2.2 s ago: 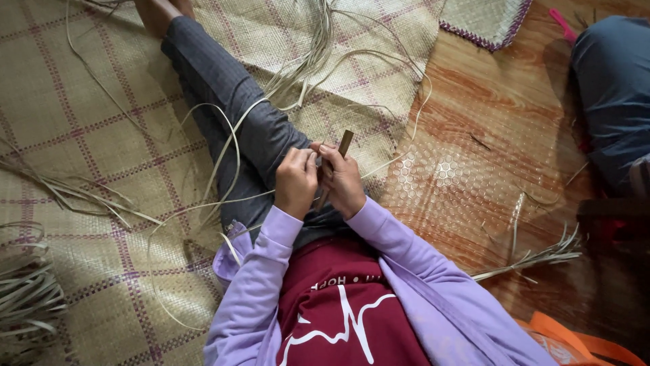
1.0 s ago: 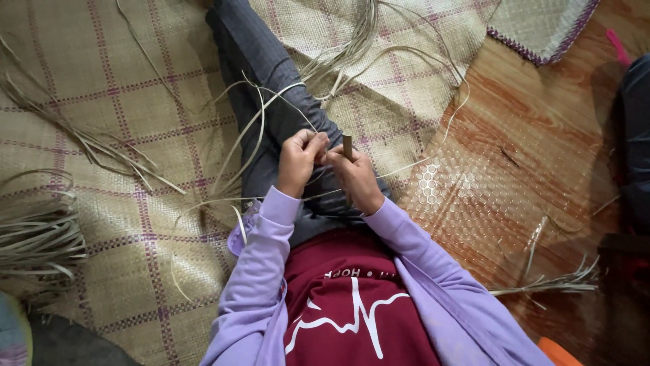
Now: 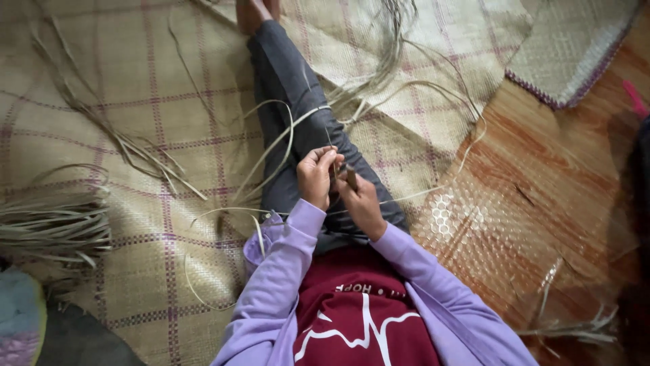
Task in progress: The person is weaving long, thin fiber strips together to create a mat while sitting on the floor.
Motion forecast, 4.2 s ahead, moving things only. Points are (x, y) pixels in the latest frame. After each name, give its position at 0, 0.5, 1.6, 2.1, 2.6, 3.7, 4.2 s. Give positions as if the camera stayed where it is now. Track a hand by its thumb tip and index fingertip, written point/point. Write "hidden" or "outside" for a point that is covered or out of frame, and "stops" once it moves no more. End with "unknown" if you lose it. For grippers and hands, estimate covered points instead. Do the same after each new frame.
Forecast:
flat bamboo scraper stick: (351, 180) (340, 233) (369, 162) (369, 163) (377, 166) (357, 173) (393, 163)
long pale fiber strip: (336, 169) (318, 181) (352, 153) (354, 152) (359, 155) (343, 163) (372, 156)
left hand: (332, 151)/(334, 148) (308, 119)/(309, 117) (349, 153)/(349, 149) (351, 147)/(352, 148) (354, 151)/(355, 150) (338, 138)/(341, 137) (345, 131)/(349, 134)
right hand: (336, 183)/(334, 188) (330, 234)/(334, 236) (353, 159)/(350, 164) (354, 159)/(351, 166) (361, 156)/(359, 166) (345, 177)/(346, 184) (371, 154)/(367, 161)

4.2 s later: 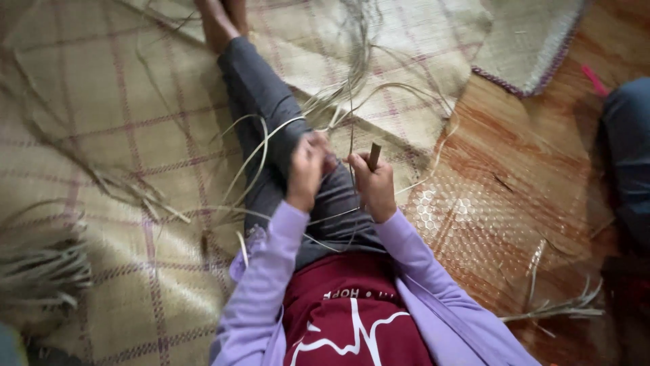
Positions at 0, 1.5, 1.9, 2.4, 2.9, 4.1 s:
flat bamboo scraper stick: (372, 166) (392, 164) (427, 151) (384, 185) (382, 183) (404, 156)
long pale fiber strip: (350, 161) (374, 174) (389, 173) (360, 173) (363, 178) (373, 165)
left hand: (322, 139)/(327, 142) (370, 183)/(365, 187) (366, 189)/(363, 194) (357, 178)/(359, 182) stops
right hand: (349, 159)/(346, 166) (387, 144)/(384, 143) (427, 128)/(427, 133) (364, 170)/(363, 171) (368, 166)/(371, 168) (397, 135)/(396, 140)

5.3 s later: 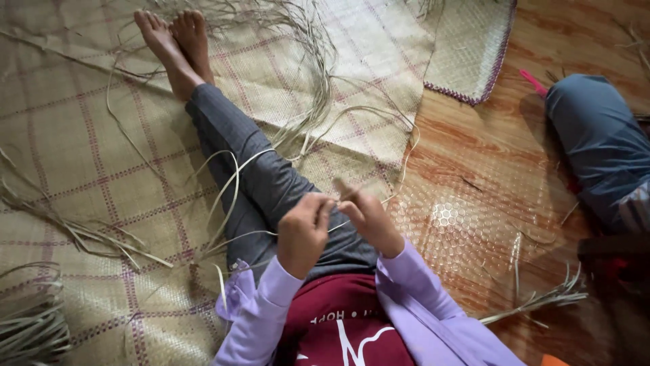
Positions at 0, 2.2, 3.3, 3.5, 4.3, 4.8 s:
flat bamboo scraper stick: (347, 195) (428, 167) (310, 214) (324, 216) (315, 218) (331, 224)
long pale fiber strip: (335, 201) (350, 178) (299, 211) (302, 228) (300, 205) (308, 213)
left hand: (329, 202)/(330, 203) (295, 201)/(293, 202) (302, 217)/(301, 221) (294, 217)/(294, 222) (298, 210)/(300, 208) (297, 218)/(297, 225)
right hand: (338, 199)/(340, 204) (426, 155)/(420, 160) (307, 205)/(315, 228) (318, 196)/(322, 218) (308, 197)/(310, 221) (327, 195)/(335, 220)

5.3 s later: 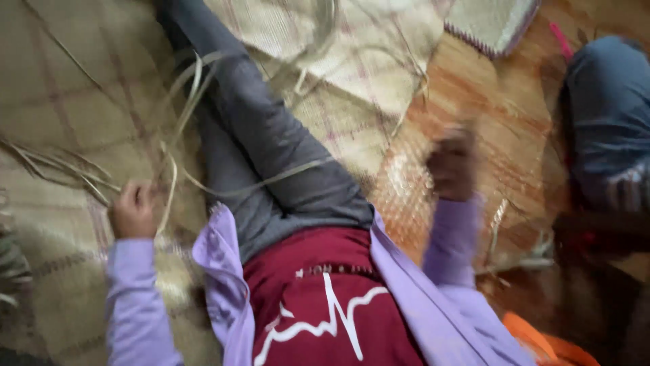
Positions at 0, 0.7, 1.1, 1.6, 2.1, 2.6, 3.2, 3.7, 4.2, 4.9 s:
flat bamboo scraper stick: (462, 153) (360, 185) (324, 176) (323, 182) (368, 141) (433, 110) (329, 212) (393, 172) (388, 178) (340, 208)
long pale fiber strip: (259, 184) (322, 169) (308, 182) (306, 189) (336, 180) (316, 180) (312, 211) (301, 184) (277, 172) (319, 205)
left hand: (151, 189)/(153, 194) (291, 180)/(293, 183) (303, 188)/(300, 191) (308, 203)/(307, 199) (307, 218)/(302, 223) (284, 221)/(281, 221) (300, 218)/(303, 212) (219, 201)/(220, 197) (167, 171)/(164, 168) (318, 217)/(321, 206)
right hand: (461, 135)/(462, 141) (381, 147)/(368, 164) (318, 183)/(318, 190) (313, 176)/(327, 190) (360, 119)/(367, 138) (434, 88)/(428, 113) (329, 213)/(333, 209) (379, 173)/(385, 173) (378, 179)/(382, 180) (336, 212)/(337, 206)

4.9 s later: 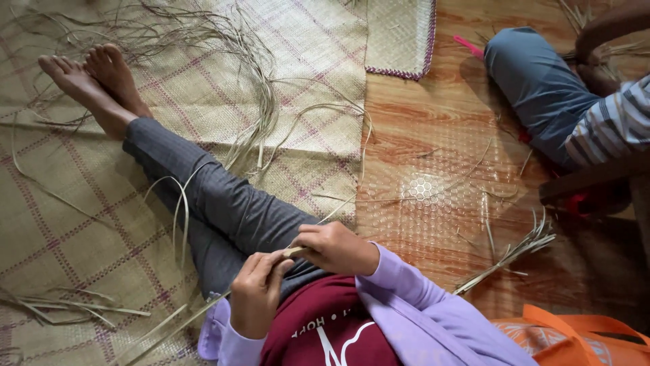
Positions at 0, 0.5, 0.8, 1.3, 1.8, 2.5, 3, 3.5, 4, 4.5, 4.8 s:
flat bamboo scraper stick: (302, 250) (303, 252) (305, 245) (308, 240) (323, 238) (321, 247) (319, 247) (325, 236) (351, 258) (384, 234) (376, 206)
long pale fiber strip: (282, 254) (282, 255) (282, 253) (283, 251) (238, 279) (250, 277) (245, 277) (244, 276) (248, 270) (253, 278) (272, 277)
left hand: (286, 265)/(284, 254) (283, 263)/(280, 258) (280, 262)/(278, 257) (281, 261)/(280, 255) (292, 251)/(293, 244) (306, 258)/(301, 258) (305, 259)/(301, 267) (311, 258)/(307, 268) (316, 261)/(312, 267) (329, 272)/(331, 271) (370, 301)/(376, 288)
right hand: (300, 254)/(298, 249) (304, 255)/(304, 250) (307, 248)/(306, 241) (305, 243)/(302, 235) (312, 247)/(306, 244) (310, 257)/(313, 252) (311, 260)/(315, 258) (315, 255)/(320, 257) (324, 262)/(322, 261) (359, 233)/(357, 235) (354, 206)/(347, 206)

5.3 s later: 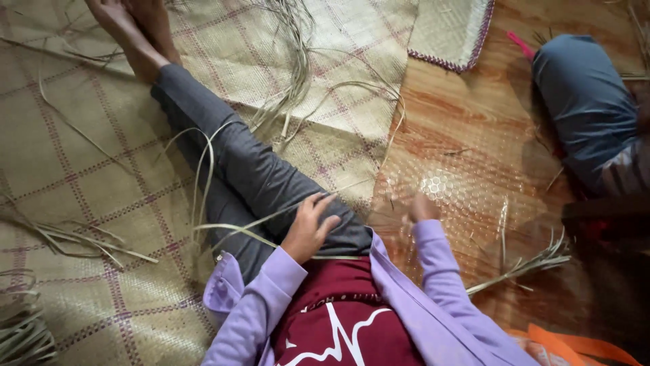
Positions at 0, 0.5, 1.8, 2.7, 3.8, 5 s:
flat bamboo scraper stick: (384, 211) (363, 222) (377, 197) (342, 212) (369, 269) (413, 185)
long pale fiber strip: (262, 238) (327, 207) (344, 183) (323, 204) (269, 215) (315, 183)
left hand: (340, 222)/(341, 199) (342, 214)/(348, 210) (317, 208)/(323, 192) (323, 206)/(326, 200) (160, 149)/(161, 144) (236, 201)/(236, 199)
right hand: (413, 196)/(415, 204) (355, 222)/(350, 212) (367, 201)/(369, 196) (326, 217)/(324, 212) (357, 274)/(361, 273) (402, 176)/(399, 175)

